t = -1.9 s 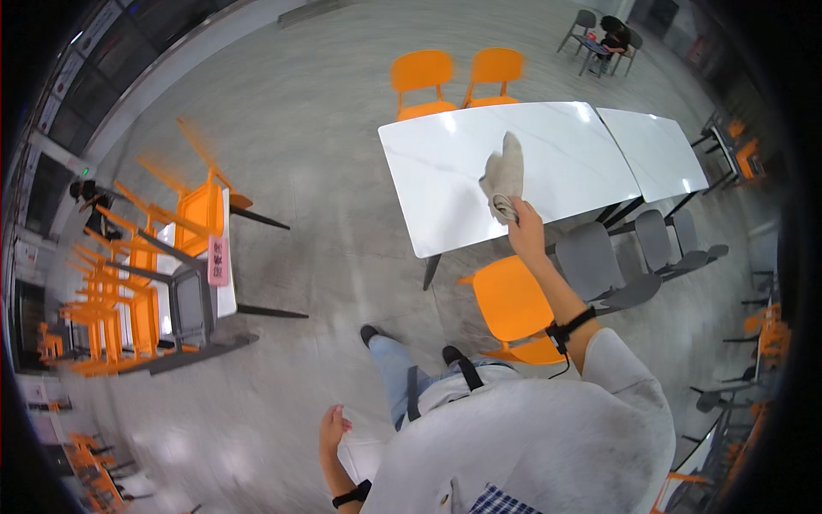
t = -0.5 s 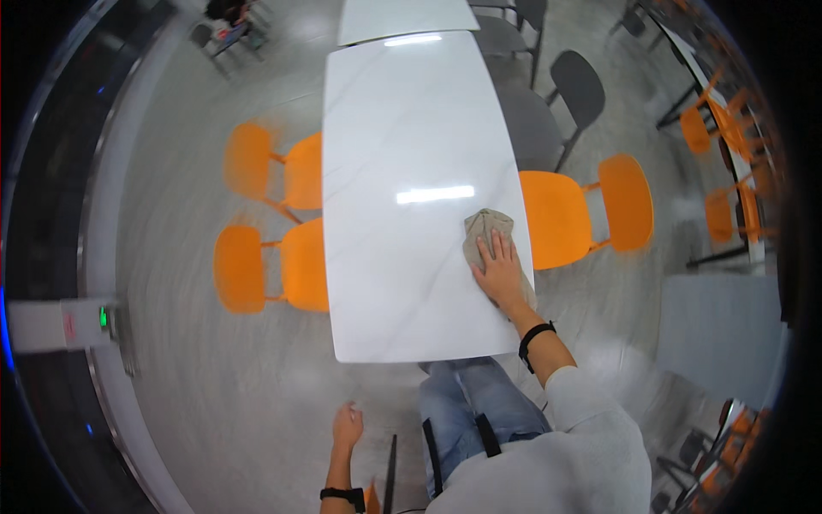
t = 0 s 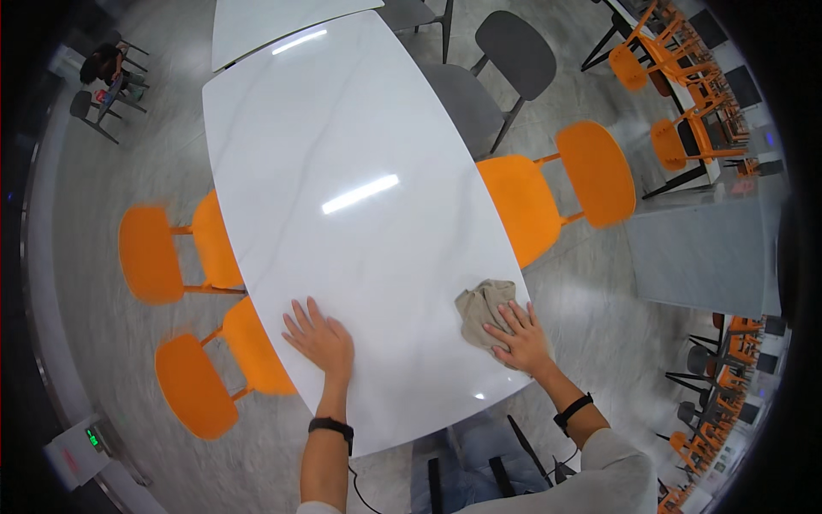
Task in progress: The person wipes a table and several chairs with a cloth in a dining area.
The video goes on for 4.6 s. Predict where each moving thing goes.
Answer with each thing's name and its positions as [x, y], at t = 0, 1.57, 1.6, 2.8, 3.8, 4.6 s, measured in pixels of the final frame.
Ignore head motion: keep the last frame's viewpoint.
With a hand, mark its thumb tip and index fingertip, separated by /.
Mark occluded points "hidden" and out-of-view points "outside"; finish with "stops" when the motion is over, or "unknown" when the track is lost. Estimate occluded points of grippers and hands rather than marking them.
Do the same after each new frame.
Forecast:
beige cleaning cloth: [485, 312] [461, 369] [463, 366] [389, 371] [446, 299] [443, 185]
left hand: [328, 321]/[307, 299] [309, 316]/[294, 295] [309, 316]/[294, 294] [301, 444]/[299, 430] outside [263, 513]/[263, 509]
right hand: [495, 348]/[486, 325] [505, 381]/[500, 368] [508, 377]/[502, 365] [427, 408]/[417, 395] [445, 367]/[445, 355] [546, 392]/[546, 339]

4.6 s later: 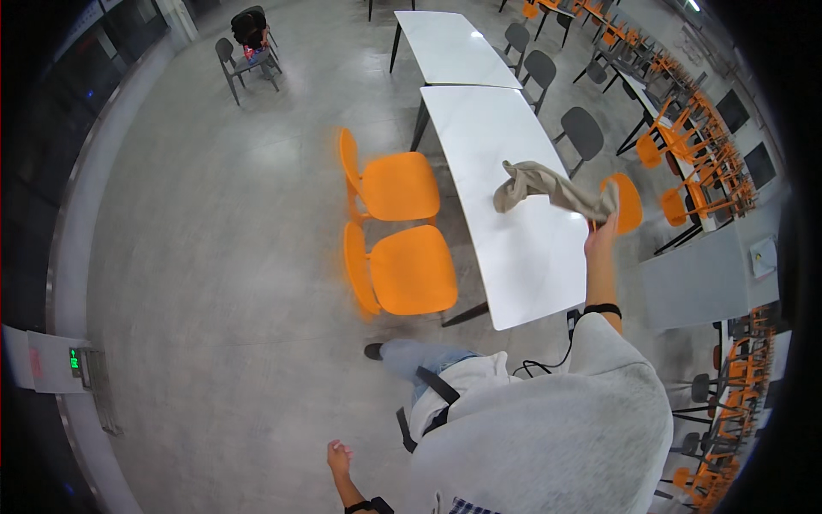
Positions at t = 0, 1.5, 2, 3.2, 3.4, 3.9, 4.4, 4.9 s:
beige cleaning cloth: [550, 188] [492, 236] [476, 185] [472, 146] [472, 144] [494, 151] [513, 230] [467, 168]
left hand: [339, 445]/[340, 440] [212, 198]/[213, 201] [280, 110]/[279, 115] [416, 96]/[417, 98] [441, 117]/[454, 119] [490, 161]/[506, 163] [501, 239]/[511, 248] [446, 160]/[445, 170]
right hand: [615, 213]/[610, 203] [450, 179]/[446, 180] [458, 93]/[452, 100] [310, 137]/[312, 148] [279, 141]/[276, 148] [285, 73]/[290, 73] [297, 55]/[302, 55] [300, 72]/[303, 72]

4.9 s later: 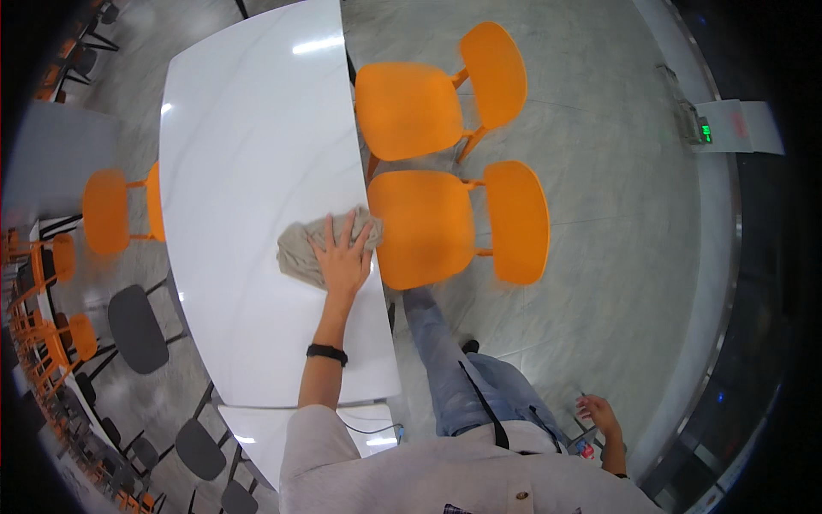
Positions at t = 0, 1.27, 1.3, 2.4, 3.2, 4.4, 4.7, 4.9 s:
beige cleaning cloth: [324, 245] [419, 295] [425, 290] [412, 227] [395, 178] [418, 262] [393, 210] [458, 188]
left hand: [365, 248]/[370, 223] [413, 329]/[423, 299] [420, 309]/[428, 286] [432, 237]/[421, 227] [402, 189]/[391, 171] [424, 269]/[420, 255] [410, 213]/[400, 200] [465, 197]/[467, 184]
right hand: [588, 399]/[580, 403] [544, 379]/[541, 376] [546, 372]/[545, 368] [540, 223]/[547, 208] [543, 222]/[550, 205] [536, 216]/[541, 199] stops

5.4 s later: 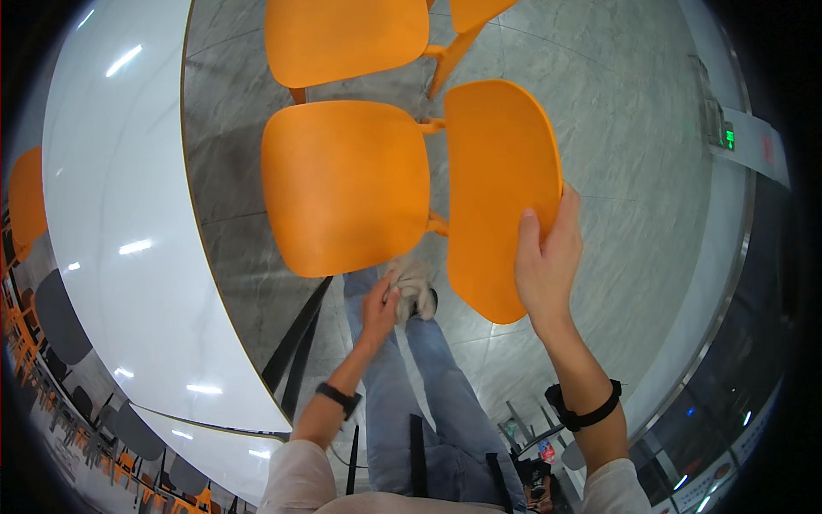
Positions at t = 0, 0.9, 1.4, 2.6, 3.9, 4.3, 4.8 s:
beige cleaning cloth: [411, 290] [479, 241] [496, 272] [567, 376] hidden hidden hidden
left hand: [404, 291]/[402, 279] [483, 228]/[483, 200] [500, 298]/[495, 250] [586, 377]/[583, 341] unknown
right hand: [533, 211]/[547, 179] [575, 221]/[555, 195] [589, 228]/[572, 191] [617, 381]/[606, 393] unknown

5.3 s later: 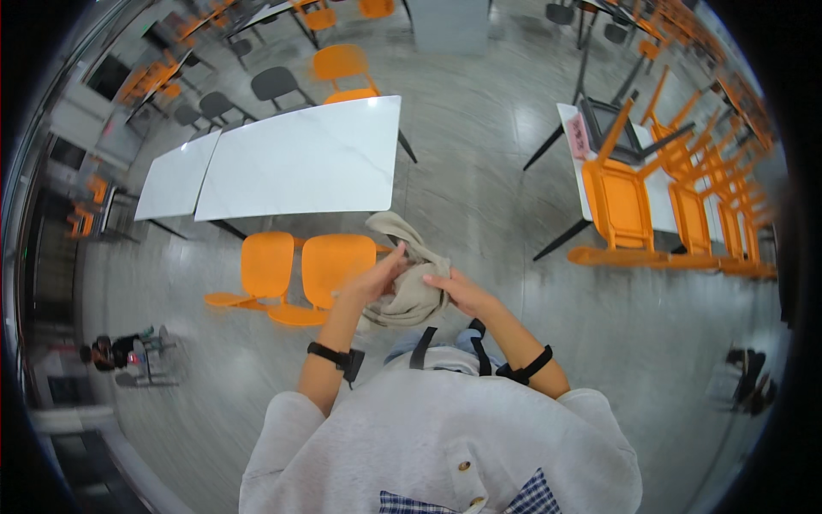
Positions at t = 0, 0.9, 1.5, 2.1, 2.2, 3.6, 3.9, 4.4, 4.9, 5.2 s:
beige cleaning cloth: [408, 280] [383, 277] [335, 249] [276, 246] [274, 245] [327, 270] [342, 274] [331, 266] [346, 296] [371, 274]
left hand: [409, 245]/[420, 257] [343, 296]/[321, 270] [314, 286]/[306, 270] [263, 275]/[264, 272] [267, 277]/[268, 275] [297, 313]/[280, 329] [297, 313]/[282, 330] stops
right hand: [427, 275]/[417, 269] [410, 240]/[405, 233] [366, 224]/[363, 222] [306, 224]/[307, 226] [309, 226]/[309, 229] [319, 262]/[310, 255] [353, 286]/[344, 280] [336, 268]/[324, 269] [359, 297]/[348, 302] [379, 274]/[374, 278]

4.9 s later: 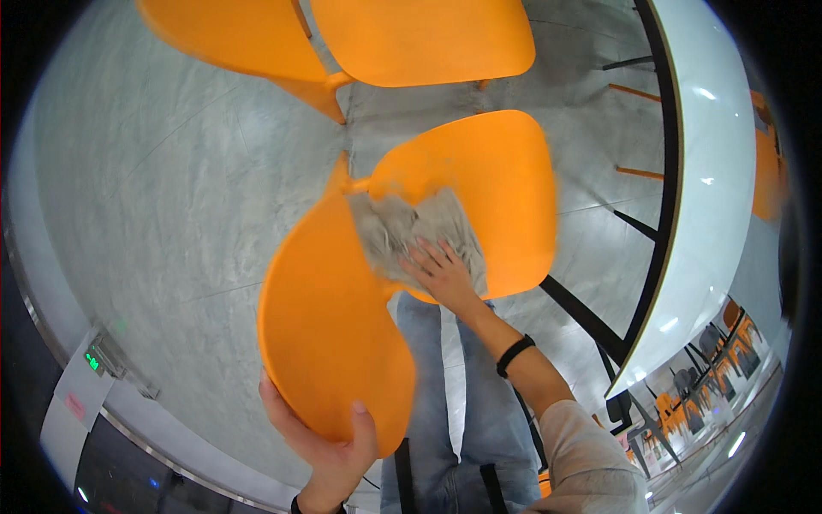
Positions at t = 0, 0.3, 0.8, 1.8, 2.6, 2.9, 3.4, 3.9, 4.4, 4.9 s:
beige cleaning cloth: [414, 238] [478, 292] [482, 270] [532, 252] [383, 310] [312, 351] [294, 343] [294, 301] [359, 320] [497, 290]
left hand: [359, 404]/[261, 373] [351, 405]/[254, 374] [349, 403]/[258, 374] [337, 402]/[250, 371] [289, 429]/[269, 352] [269, 436]/[273, 354] [268, 435]/[274, 356] [256, 446]/[255, 357] [276, 468]/[245, 360] [320, 439]/[251, 353]
right hand: [423, 274]/[405, 261] [482, 317]/[473, 309] [500, 285]/[525, 268] [509, 268]/[519, 252] [364, 306]/[372, 271] [337, 396]/[315, 373] [315, 393]/[293, 366] [300, 339]/[292, 297] [362, 344]/[363, 307] [507, 286]/[516, 271]

